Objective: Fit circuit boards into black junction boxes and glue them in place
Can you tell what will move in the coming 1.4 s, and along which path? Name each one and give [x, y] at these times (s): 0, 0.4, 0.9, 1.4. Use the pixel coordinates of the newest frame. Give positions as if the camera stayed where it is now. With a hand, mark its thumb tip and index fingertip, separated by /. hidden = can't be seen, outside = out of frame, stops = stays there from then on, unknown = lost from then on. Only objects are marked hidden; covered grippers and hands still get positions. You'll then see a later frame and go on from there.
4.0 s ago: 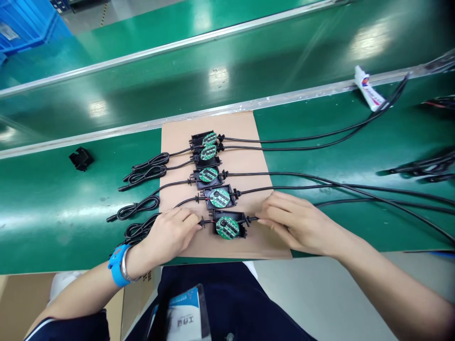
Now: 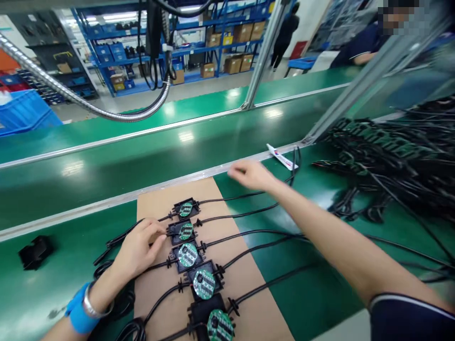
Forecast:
white glue tube: [283, 159] [267, 138] [206, 186] [207, 215]
left hand: [164, 233]/[166, 236] [184, 213]/[184, 212] [211, 207]/[210, 217] [209, 230]/[204, 246]
right hand: [231, 176]/[232, 178] [252, 145]/[255, 148] [212, 212]/[210, 218] [204, 226]/[204, 241]

